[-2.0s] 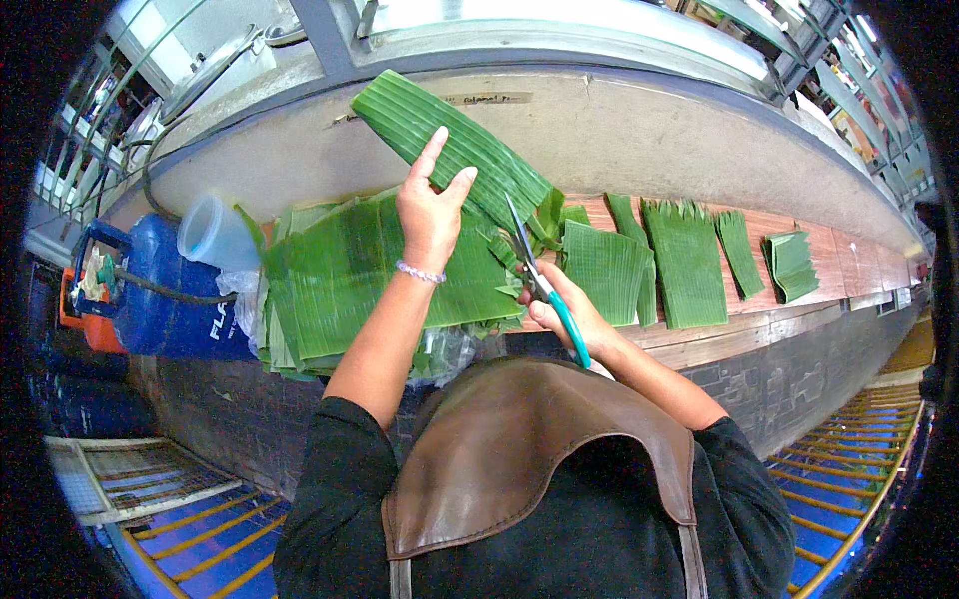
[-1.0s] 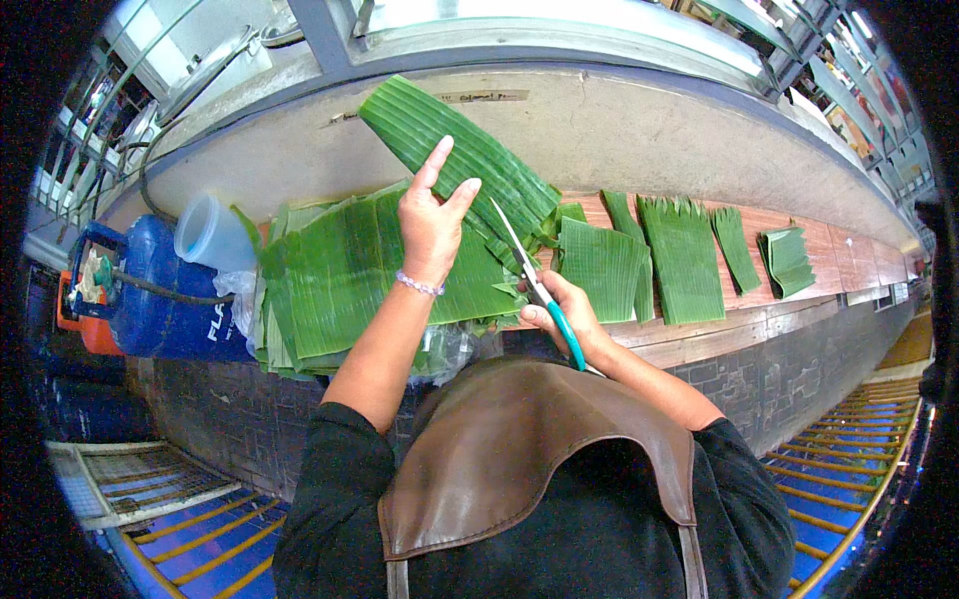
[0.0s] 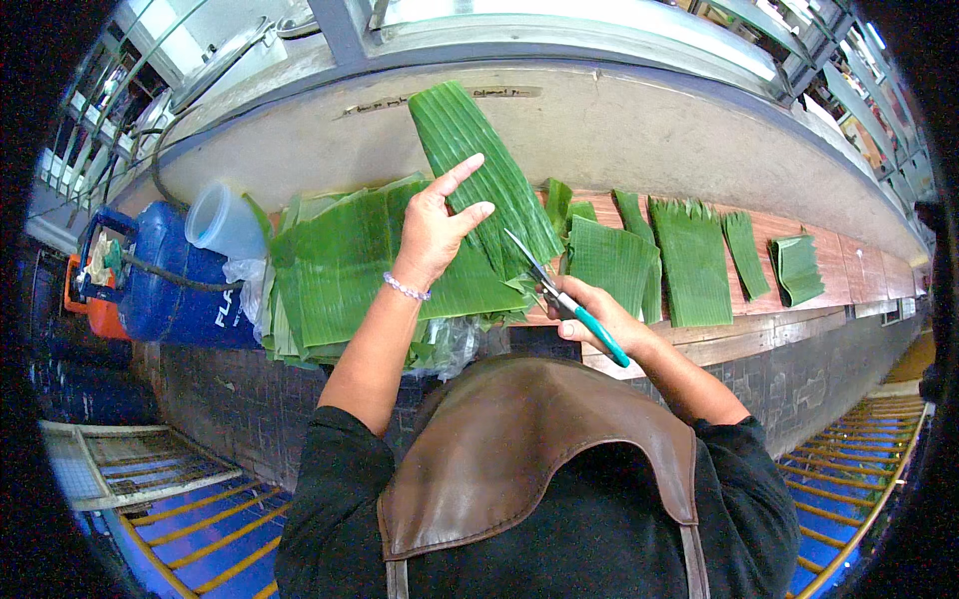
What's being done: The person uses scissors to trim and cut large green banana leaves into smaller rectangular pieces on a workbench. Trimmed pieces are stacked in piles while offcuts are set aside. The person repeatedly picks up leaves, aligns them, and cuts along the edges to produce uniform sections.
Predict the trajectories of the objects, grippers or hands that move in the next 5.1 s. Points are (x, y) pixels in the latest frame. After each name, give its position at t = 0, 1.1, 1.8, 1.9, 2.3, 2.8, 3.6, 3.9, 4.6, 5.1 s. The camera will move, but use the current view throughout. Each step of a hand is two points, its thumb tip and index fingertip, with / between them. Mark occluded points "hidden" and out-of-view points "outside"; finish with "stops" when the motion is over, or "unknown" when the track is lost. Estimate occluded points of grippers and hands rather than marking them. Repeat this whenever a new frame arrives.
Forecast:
teal-handled scissors: (560, 298) (541, 282) (535, 274) (536, 273) (539, 276) (559, 296) (549, 290) (547, 292) (540, 269) (529, 271)
bunch of fringed banana leaf pieces: (481, 177) (451, 164) (448, 163) (449, 166) (450, 163) (454, 178) (454, 178) (454, 176) (443, 164) (429, 171)
left hand: (495, 212)/(481, 161) (468, 196)/(442, 151) (467, 195)/(441, 151) (466, 196)/(441, 152) (462, 196)/(435, 151) (453, 202)/(437, 156) (461, 214)/(449, 161) (462, 212)/(449, 157) (453, 196)/(428, 147) (445, 204)/(418, 157)
right hand: (555, 337)/(544, 290) (536, 305)/(526, 270) (527, 296)/(523, 270) (526, 295)/(522, 273) (523, 301)/(525, 281) (558, 341)/(545, 287) (548, 323)/(537, 287) (538, 327)/(535, 294) (528, 294)/(524, 255) (519, 297)/(514, 258)

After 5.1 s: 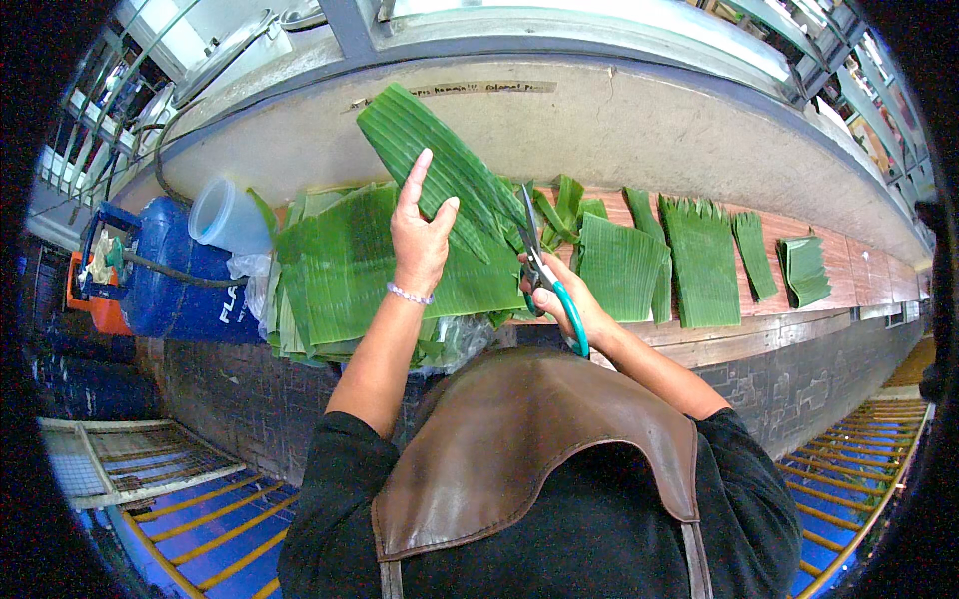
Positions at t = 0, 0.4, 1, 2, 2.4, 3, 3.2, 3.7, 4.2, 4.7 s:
teal-handled scissors: (541, 271) (543, 275) (570, 254) stops
bunch of fringed banana leaf pieces: (441, 168) (445, 174) (496, 228) (703, 247) stops
large banana leaf: (378, 264) (378, 264) (378, 264) (378, 264) (399, 252) (347, 215) (294, 195) (361, 245) (375, 259) (382, 257)
left hand: (456, 201)/(429, 153) (459, 209)/(433, 160) (469, 248)/(476, 201) (519, 308)/(519, 300) (344, 338)/(320, 305) (214, 251)/(219, 230) (146, 240)/(144, 222) (275, 338)/(276, 326) (432, 331)/(435, 325) (429, 301)/(439, 309)
right hand: (531, 298)/(525, 257) (529, 298)/(529, 272) (572, 269)/(587, 257) (723, 284)/(724, 280) (611, 301)/(614, 286) (513, 197)/(495, 171) (544, 135)/(515, 93) (548, 274)/(528, 253) (599, 270)/(601, 252) (574, 279)/(590, 241)

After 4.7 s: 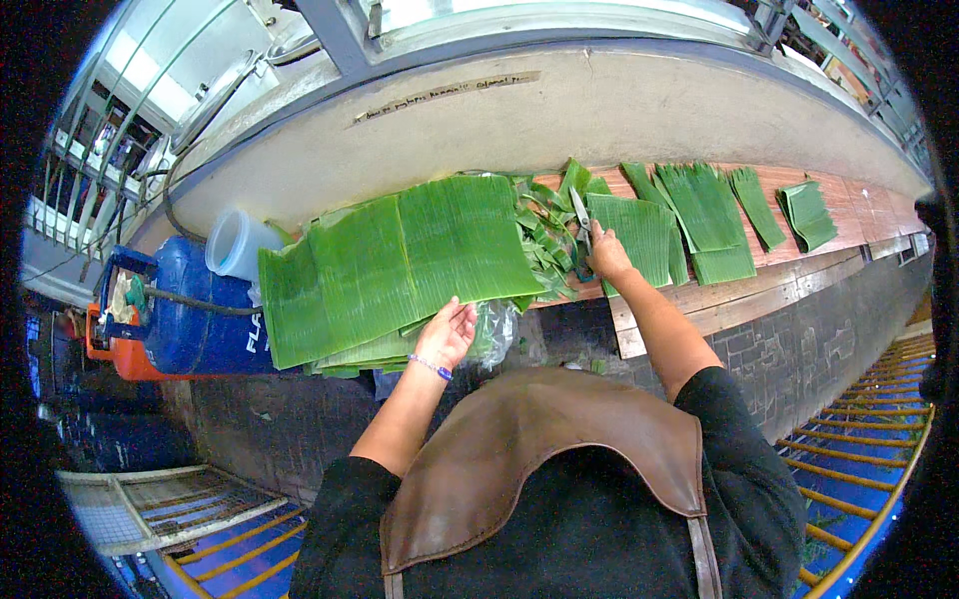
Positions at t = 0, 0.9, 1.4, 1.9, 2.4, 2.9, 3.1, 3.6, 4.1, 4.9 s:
teal-handled scissors: (586, 234) (573, 278) (529, 337) (520, 327) (551, 276) (644, 261) (664, 259) (548, 324) (518, 333) (542, 290)
large banana leaf: (402, 264) (403, 261) (395, 263) (395, 263) (375, 269) (364, 254) (378, 266) (380, 263) (394, 259) (377, 265)
rectangular banana leaf piece: hidden hidden hidden hidden (501, 225) (600, 213) (605, 219) stops
left hand: (453, 298)/(464, 305) (474, 272)/(475, 275) (472, 271)/(473, 275) (475, 272)/(474, 276) (457, 282)/(458, 283) (444, 252)/(455, 257) (504, 308)/(506, 290) (420, 311)/(429, 295) (459, 287)/(462, 281) (469, 295)/(472, 291)
right hand: (588, 259)/(598, 220) (556, 286)/(566, 283) (523, 346)/(527, 348) (514, 324)/(511, 335) (555, 262)/(538, 269) (637, 248)/(635, 262) (650, 250)/(659, 256) (542, 340)/(541, 331) (506, 337)/(521, 347) (553, 276)/(526, 283)

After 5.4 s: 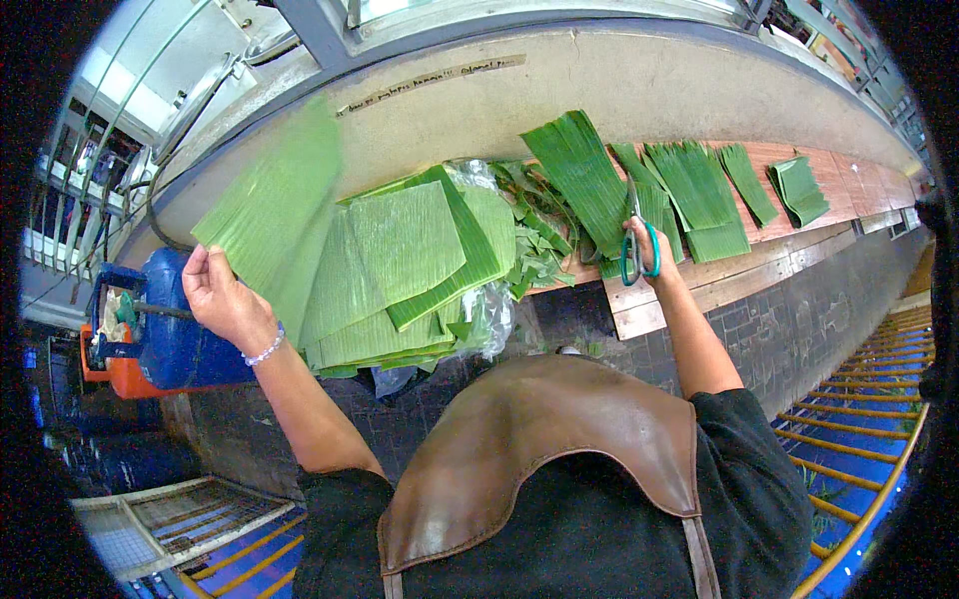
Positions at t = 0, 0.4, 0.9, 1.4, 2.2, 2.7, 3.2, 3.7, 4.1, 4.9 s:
teal-handled scissors: (637, 234) (649, 226) (548, 307) (537, 316) (541, 303) (539, 256) (566, 254) (559, 272) (526, 313) (516, 290)
large banana leaf: (282, 225) (375, 233) (384, 253) (381, 255) (381, 256) (337, 244) (172, 211) (378, 280) (377, 283) (369, 283)
rectangular banana leaf piece: (583, 178) (595, 198) stops
narrow banana leaf strip: hidden hidden hidden hidden hidden (485, 199) (527, 201) (532, 211) stops
left hand: (221, 246)/(213, 243) (483, 246)/(484, 221) (459, 287)/(462, 273) (460, 276)/(459, 276) (454, 277)/(458, 266) (343, 233)/(340, 236) (173, 231)/(174, 228) (447, 289)/(447, 262) (439, 303)/(440, 289) (422, 323)/(419, 296)
right hand: (632, 218)/(624, 226) (636, 216)/(644, 225) (543, 312)/(544, 318) (526, 316)/(531, 327) (542, 286)/(528, 308) (541, 239)/(525, 252) (549, 247)/(563, 248) (546, 276)/(550, 273) (517, 320)/(525, 326) (509, 292)/(512, 301)

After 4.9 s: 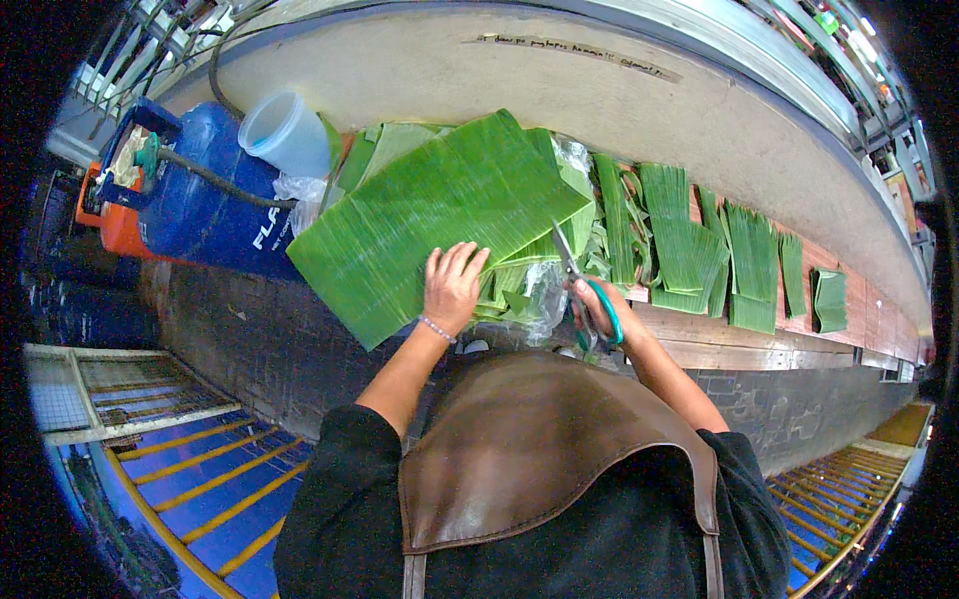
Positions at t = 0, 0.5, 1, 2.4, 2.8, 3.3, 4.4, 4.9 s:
teal-handled scissors: (578, 283) (621, 275) (470, 341) (514, 266) (544, 243) (610, 250) (510, 280) (458, 300)
large banana leaf: (435, 217) (433, 218) (409, 229) (280, 272) (156, 233) (473, 159) (485, 194) (474, 199)
wide banana leaf section: hidden hidden hidden (456, 220) (499, 195) (467, 266) stops
left hand: (472, 278)/(482, 251) (376, 318)/(379, 306) (372, 314)/(371, 299) (249, 284)/(251, 275) (61, 235)/(63, 214) (617, 200)/(631, 186) (408, 225)/(402, 233) (413, 234)/(408, 240)
right hand: (576, 283)/(567, 291) (605, 275)/(602, 274) (468, 369)/(467, 337) (509, 247)/(496, 260) (543, 228)/(530, 242) (638, 221)/(583, 223) (508, 267)/(494, 283) (451, 276)/(444, 303)

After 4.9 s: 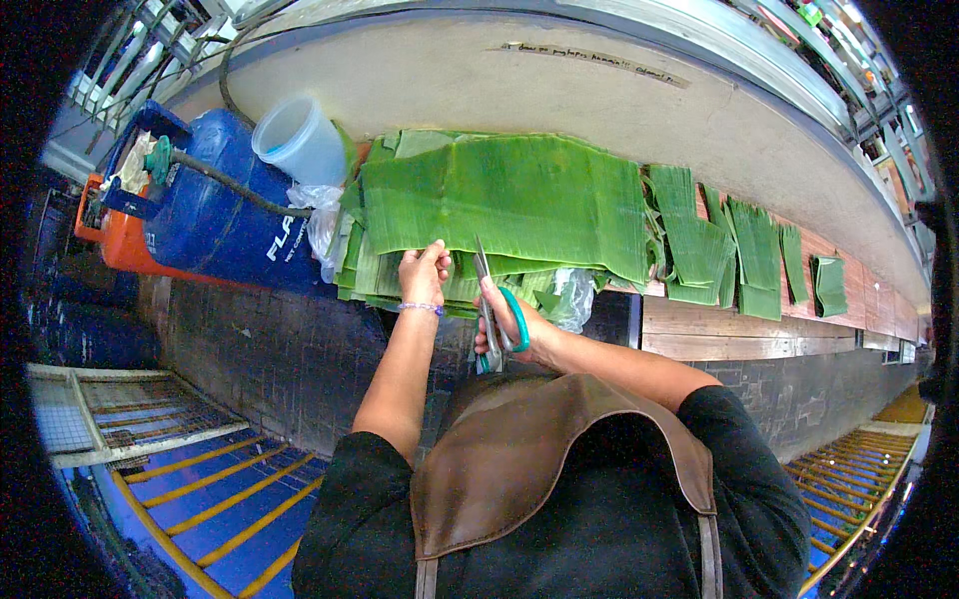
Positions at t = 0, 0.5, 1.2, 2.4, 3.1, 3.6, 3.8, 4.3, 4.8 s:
teal-handled scissors: (490, 302) (510, 299) (578, 285) (591, 232) (587, 235) (585, 244) (586, 238) (554, 195) (534, 184)
large banana leaf: (502, 202) (506, 202) (559, 204) (468, 227) (450, 241) (447, 243) (446, 243) (448, 239) (448, 250)
wide banana leaf section: (517, 264) (517, 264) (517, 264) (479, 235) (454, 247) (451, 249) (449, 249) (462, 244) (465, 254)
short banana leaf end piece: hidden hidden (371, 79) (385, 156) stops
left hand: (439, 239)/(432, 246) (437, 244)/(436, 248) (333, 116)/(329, 116) (402, 298)/(390, 294) (392, 323)/(388, 324) (389, 321)/(386, 323) (390, 325)/(386, 323) (424, 325)/(430, 319) (460, 334)/(466, 332)
right hand: (485, 278)/(474, 307) (500, 283)/(495, 304) (589, 271)/(558, 281) (575, 236)/(578, 231) (577, 239)/(579, 230) (573, 236)/(572, 248) (573, 232)/(574, 242) (540, 208)/(562, 203) (517, 188)/(532, 170)

